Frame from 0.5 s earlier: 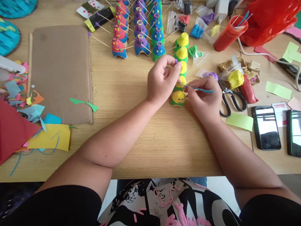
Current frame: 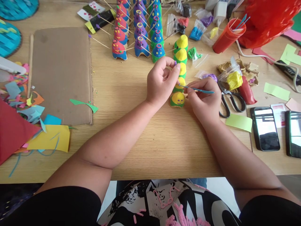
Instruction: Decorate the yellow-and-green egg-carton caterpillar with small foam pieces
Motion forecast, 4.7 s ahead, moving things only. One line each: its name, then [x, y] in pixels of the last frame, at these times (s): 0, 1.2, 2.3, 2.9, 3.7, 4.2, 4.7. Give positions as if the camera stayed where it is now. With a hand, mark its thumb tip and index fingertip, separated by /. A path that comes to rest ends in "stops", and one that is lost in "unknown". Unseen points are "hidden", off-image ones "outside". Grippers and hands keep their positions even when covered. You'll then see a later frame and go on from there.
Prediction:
small purple foam clay piece: [175, 63] [186, 66] [199, 84] [199, 81] [200, 82] [198, 82] [197, 84]
left hand: [180, 63]/[177, 64] [189, 68]/[186, 68] [199, 82]/[198, 78] [198, 81]/[196, 78] [198, 83]/[198, 80] [198, 83]/[195, 79] [197, 83]/[193, 81]
right hand: [184, 88]/[186, 87] [193, 85]/[189, 80] [196, 82]/[194, 87] [199, 81]/[193, 86] [203, 81]/[195, 91] [205, 80]/[194, 90] [202, 81]/[194, 91]

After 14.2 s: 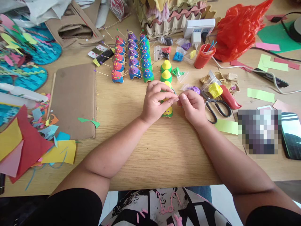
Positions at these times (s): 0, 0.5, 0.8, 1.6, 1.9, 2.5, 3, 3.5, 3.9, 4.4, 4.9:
left hand: [178, 98]/[177, 96] [179, 98]/[176, 98] [179, 99]/[176, 98] [180, 101]/[178, 95] [180, 100]/[178, 95] [178, 98]/[178, 97] [179, 100]/[179, 96] [177, 96]/[176, 96] [177, 96]/[177, 94] [173, 92]/[173, 91] [166, 87]/[166, 96]
right hand: [181, 93]/[180, 104] [180, 94]/[179, 105] [179, 94]/[178, 104] [183, 92]/[180, 104] [182, 92]/[180, 105] [182, 92]/[179, 106] [182, 92]/[181, 107] [185, 89]/[184, 100] [195, 81]/[186, 96] [192, 83]/[185, 95] [193, 83]/[185, 95]

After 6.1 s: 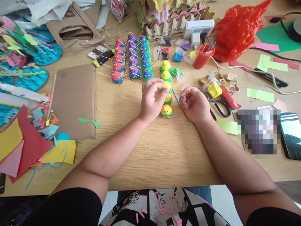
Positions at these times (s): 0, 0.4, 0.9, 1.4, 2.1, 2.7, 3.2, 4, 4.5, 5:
left hand: [169, 89]/[166, 90] [174, 94]/[171, 93] [174, 94]/[172, 92] [175, 94]/[173, 92] [177, 98]/[177, 92] [174, 93]/[172, 93] [176, 96]/[176, 91] [176, 96]/[176, 93] stops
right hand: [193, 81]/[185, 96] [191, 82]/[184, 96] [188, 84]/[182, 96] [182, 90]/[177, 97] [180, 92]/[181, 96] [179, 92]/[177, 96] [179, 93]/[179, 97] [180, 93]/[182, 97] [180, 92]/[181, 97] [181, 92]/[179, 97]

